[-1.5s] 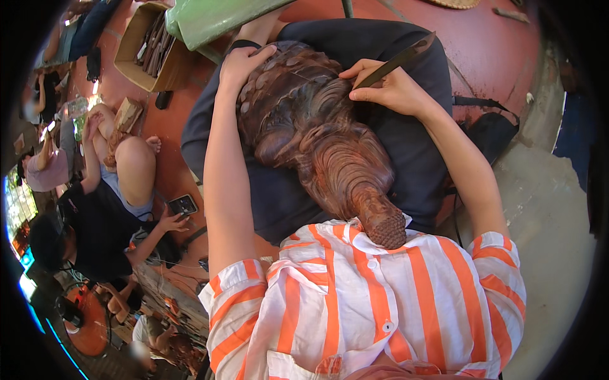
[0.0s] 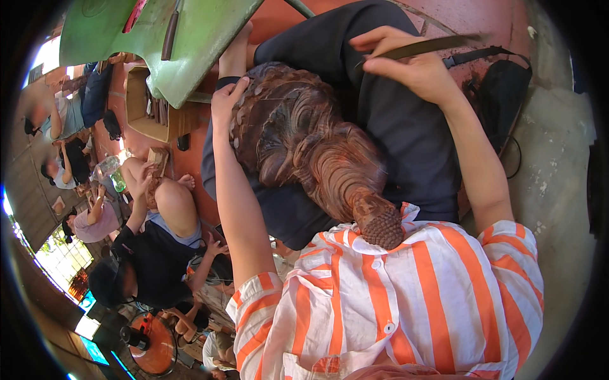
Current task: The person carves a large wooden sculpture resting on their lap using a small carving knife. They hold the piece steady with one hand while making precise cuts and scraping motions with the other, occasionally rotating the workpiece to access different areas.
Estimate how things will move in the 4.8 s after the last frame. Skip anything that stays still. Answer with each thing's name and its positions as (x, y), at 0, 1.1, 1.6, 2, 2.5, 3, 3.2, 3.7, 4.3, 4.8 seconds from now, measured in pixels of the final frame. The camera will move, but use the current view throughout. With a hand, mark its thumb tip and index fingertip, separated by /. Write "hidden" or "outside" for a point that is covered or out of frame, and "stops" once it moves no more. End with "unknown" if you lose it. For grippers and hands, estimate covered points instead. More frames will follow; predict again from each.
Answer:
carved wooden Buddha statue: (314, 150) (318, 149) (317, 148) (317, 147) (322, 142) stops
flat metal carving knife: (419, 47) (381, 32) (442, 43) (406, 48) (347, 53) (348, 48) (351, 52) (329, 43) (321, 44) (317, 50)
left hand: (245, 78)/(236, 98) (249, 77)/(247, 91) (248, 78)/(244, 92) (249, 77)/(245, 91) (252, 76)/(248, 88) stops
right hand: (371, 65)/(367, 60) (338, 57)/(330, 53) (396, 30)/(389, 26) (356, 63)/(356, 59) (316, 94)/(318, 86) (321, 95)/(324, 88) (319, 99)/(324, 92) (314, 94)/(316, 86) (316, 94)/(319, 83) (313, 101)/(319, 93)

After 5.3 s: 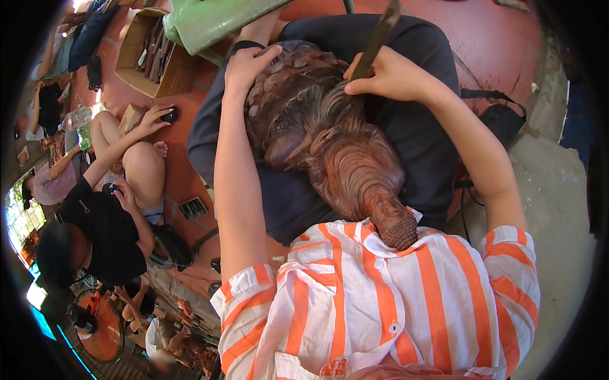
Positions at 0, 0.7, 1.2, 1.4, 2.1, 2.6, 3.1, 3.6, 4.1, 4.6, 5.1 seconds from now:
carved wooden Buddha statue: (325, 138) (323, 137) (323, 137) (322, 135) (304, 142) (305, 139) (336, 136) (339, 135) (338, 132) stops
flat metal carving knife: (373, 47) (376, 50) (380, 43) (384, 40) (478, 112) (477, 110) (420, 90) (415, 82) (405, 78) (402, 80) (405, 68)
left hand: (279, 48)/(264, 62) (278, 49)/(263, 63) (278, 49)/(264, 62) (278, 48)/(264, 61) (261, 52)/(244, 70) (260, 50)/(245, 68) (278, 52)/(262, 70) (283, 48)/(266, 64) (283, 47)/(266, 61) (286, 45)/(269, 62) (287, 44)/(270, 59)
right hand: (349, 92)/(350, 80) (349, 94)/(349, 82) (349, 87)/(346, 77) (353, 83)/(353, 78) (452, 88)/(443, 86) (448, 85)/(441, 84) (372, 106)/(377, 106) (371, 113)/(374, 107) (368, 112)/(371, 105) (366, 110)/(367, 99) (373, 106)/(378, 100)

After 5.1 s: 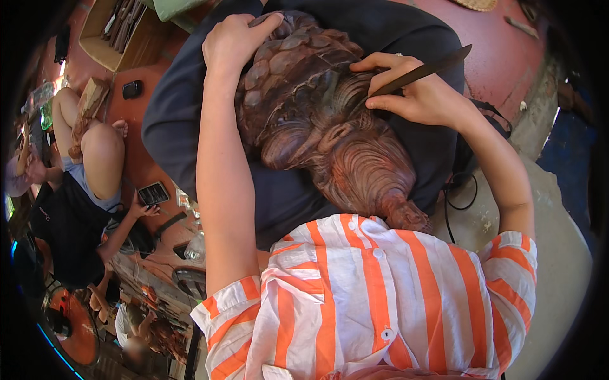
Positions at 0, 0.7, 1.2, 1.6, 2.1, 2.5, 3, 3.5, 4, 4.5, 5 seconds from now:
carved wooden Buddha statue: (325, 123) (326, 121) (325, 121) (326, 121) (326, 121) (326, 121) (326, 122) (327, 121) (322, 121) (322, 124) (313, 104)
flat metal carving knife: (419, 73) (413, 80) (417, 82) (412, 77) (411, 76) (413, 80) (413, 76) (418, 71) (450, 77) (471, 164) (481, 138)
left hand: (281, 18)/(256, 32) (282, 18)/(256, 30) (280, 19)/(254, 27) (282, 18)/(255, 34) (284, 19)/(257, 34) (283, 19)/(257, 32) (283, 19)/(257, 32) (283, 21)/(256, 33) (277, 20)/(253, 32) (270, 22)/(243, 43) (237, 20)/(221, 48)
right hand: (374, 107)/(380, 100) (367, 110)/(370, 102) (369, 110)/(374, 104) (367, 110)/(372, 102) (366, 106)/(371, 95) (366, 107)/(371, 95) (368, 104)/(373, 95) (374, 102)/(381, 97) (401, 97)/(404, 92) (445, 156)/(434, 163) (458, 131)/(455, 115)

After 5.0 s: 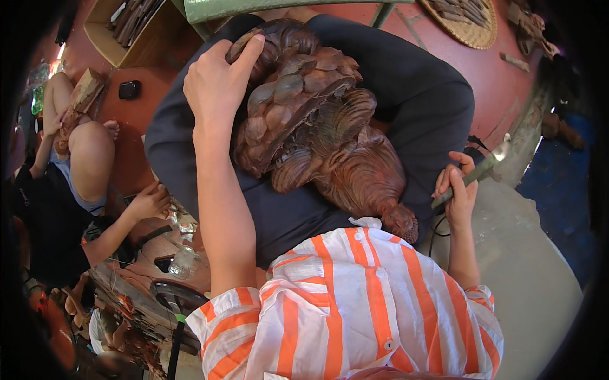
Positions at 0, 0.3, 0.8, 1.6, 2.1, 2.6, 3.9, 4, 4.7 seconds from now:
carved wooden Buddha statue: (324, 135) (323, 131) (327, 133) (335, 103) (331, 102) (330, 101) (330, 102) (330, 102) hidden
flat metal carving knife: (471, 175) (466, 158) (494, 149) (455, 81) (417, 40) (400, 35) (408, 36) (408, 37) (401, 38)
left hand: (262, 39)/(236, 64) (262, 36)/(236, 60) (265, 35)/(240, 55) (243, 45)/(226, 75) (246, 41)/(229, 69) stops
right hand: (451, 168)/(449, 152) (447, 160)/(448, 141) (504, 164)/(486, 127) (416, 86)/(419, 76) (384, 82)/(387, 75) (374, 87)/(376, 81) (381, 79)/(381, 68) (382, 80)/(382, 69) (378, 83)/(379, 78)

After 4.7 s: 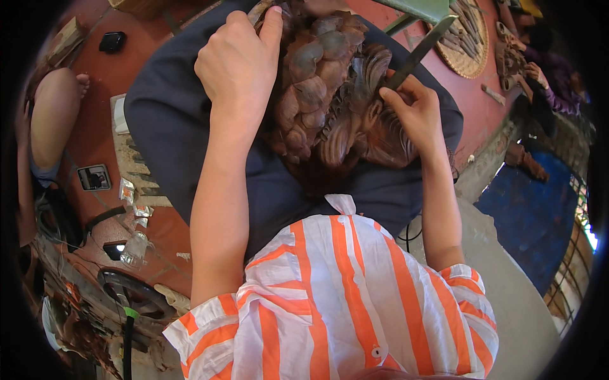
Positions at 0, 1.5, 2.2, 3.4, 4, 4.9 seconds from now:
carved wooden Buddha statue: hidden (343, 98) (344, 97) (326, 120) (326, 117) (328, 115)
flat metal carving knife: (417, 55) (431, 61) (423, 56) (410, 216) (416, 154) (434, 139)
right hand: (384, 89)/(385, 85) (390, 84)/(389, 87) (383, 83)/(387, 83) (392, 209)/(386, 208) (374, 132)/(372, 130) (381, 119)/(380, 117)

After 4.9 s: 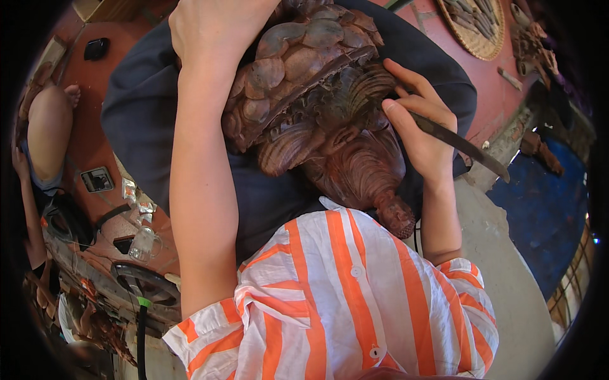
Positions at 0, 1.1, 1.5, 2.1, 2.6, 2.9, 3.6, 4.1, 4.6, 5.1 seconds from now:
flat metal carving knife: (445, 136) (450, 143) (456, 128) (437, 140) (429, 144) (432, 132) (442, 136) (453, 126) (465, 98) (457, 100)
right hand: (383, 110)/(383, 107) (385, 107)/(387, 104) (396, 99)/(394, 99) (389, 110)/(384, 106) (386, 115)/(382, 109) (385, 112)/(381, 105) (394, 111)/(390, 105) (382, 107)/(385, 101) (393, 88)/(393, 83) (388, 91)/(393, 88)

